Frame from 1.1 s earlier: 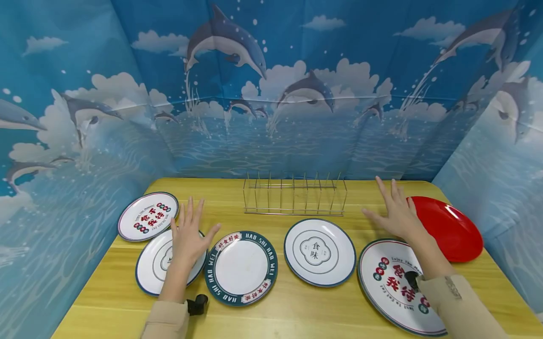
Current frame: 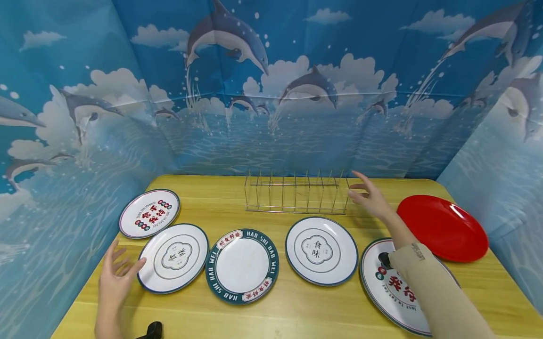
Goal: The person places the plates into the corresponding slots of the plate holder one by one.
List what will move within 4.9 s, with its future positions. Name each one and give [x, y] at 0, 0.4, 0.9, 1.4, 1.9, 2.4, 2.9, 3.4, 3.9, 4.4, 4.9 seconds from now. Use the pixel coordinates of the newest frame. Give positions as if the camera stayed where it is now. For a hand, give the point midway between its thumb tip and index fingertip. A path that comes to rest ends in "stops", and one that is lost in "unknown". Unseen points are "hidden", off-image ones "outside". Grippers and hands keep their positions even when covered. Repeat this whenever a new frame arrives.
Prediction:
white plate with blue rim and flower outline: [173, 258] [173, 258] [173, 258] [172, 258] [172, 256] [170, 253] [178, 217] [225, 182] [278, 172] [312, 169] [325, 172]
left hand: [140, 248] [145, 258] [154, 261] [155, 260] [152, 256] [147, 251] [157, 218] [207, 180] [268, 166] [308, 160] [332, 161]

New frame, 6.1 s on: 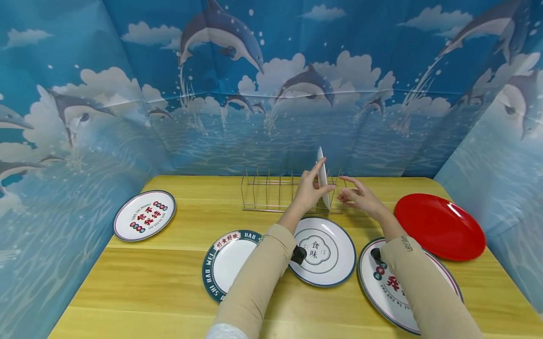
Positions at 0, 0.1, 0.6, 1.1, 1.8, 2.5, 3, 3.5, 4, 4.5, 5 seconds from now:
small white plate with red characters: [145, 216] [145, 216] [145, 216] [145, 216] [145, 216] [145, 216] [142, 213] [144, 214] [147, 214] [153, 214] [158, 210]
left hand: [338, 171] [338, 171] [306, 164] [238, 172] [165, 211] [135, 233] [135, 227] [138, 233] [138, 232] [142, 232] [144, 223]

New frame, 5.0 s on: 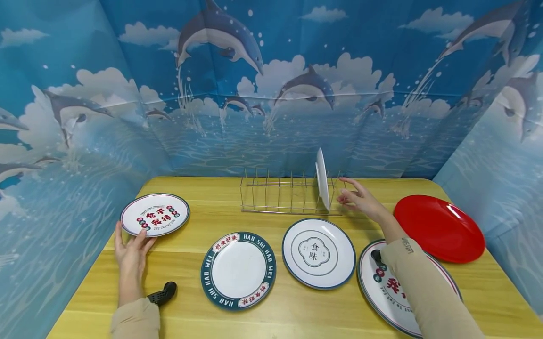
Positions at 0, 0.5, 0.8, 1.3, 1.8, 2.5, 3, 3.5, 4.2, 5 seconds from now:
small white plate with red characters: [155, 215] [167, 193] [186, 181] [240, 176] [282, 172] [306, 170] [310, 176] stops
left hand: [141, 225] [151, 201] [171, 186] [227, 175] [274, 168] [312, 162] [322, 169] [324, 174] [316, 175] [246, 214]

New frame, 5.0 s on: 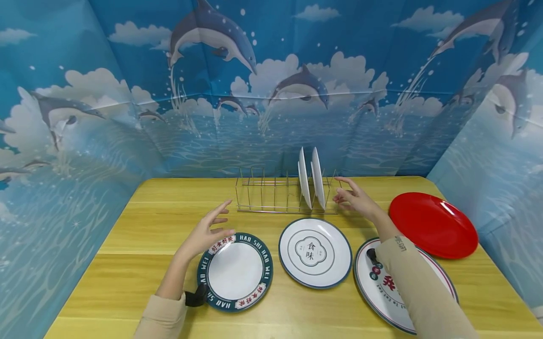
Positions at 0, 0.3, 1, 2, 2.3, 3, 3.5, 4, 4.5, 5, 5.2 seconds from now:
plate with dark green lettered rim: [235, 272] [235, 272] [235, 272] [234, 266] [229, 260] [227, 220] [248, 193] [271, 176] [285, 172] [290, 173] [291, 174]
left hand: [241, 215] [220, 233] [220, 260] [215, 248] [212, 240] [210, 208] [234, 185] [266, 169] [287, 165] [298, 166] [300, 167]

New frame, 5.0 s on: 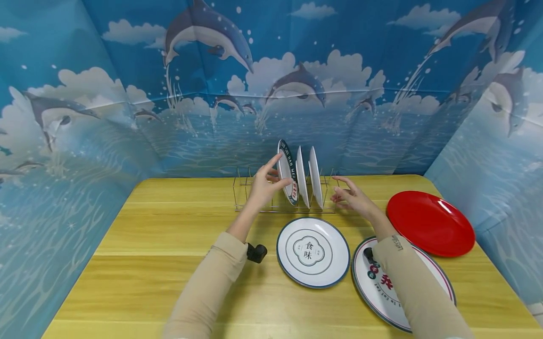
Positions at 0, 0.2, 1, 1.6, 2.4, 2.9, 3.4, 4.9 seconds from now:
white plate with blue rim and flower outline: [313, 252] [313, 252] [313, 252] [313, 252] [313, 252] [313, 252] [314, 252] [284, 247]
left hand: [295, 166] [297, 167] [301, 172] [291, 176] [288, 229] [294, 244] [297, 248] [271, 232]

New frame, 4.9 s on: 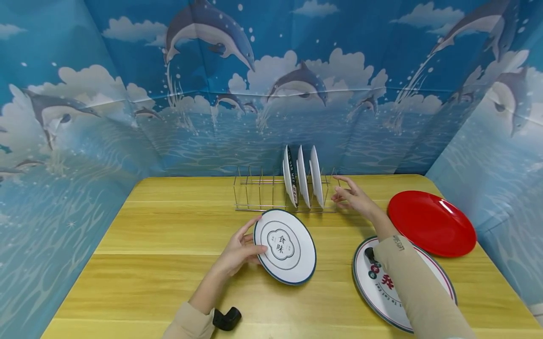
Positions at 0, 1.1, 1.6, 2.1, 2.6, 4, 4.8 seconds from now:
white plate with blue rim and flower outline: [285, 247] [259, 184] [268, 169] [275, 169] [277, 174] stops
left hand: [272, 232] [252, 174] [270, 162] [278, 161] [284, 167] [284, 188] [343, 240]
right hand: [343, 181] [344, 181] [344, 181] [344, 181] [344, 181] [357, 177] [452, 231]

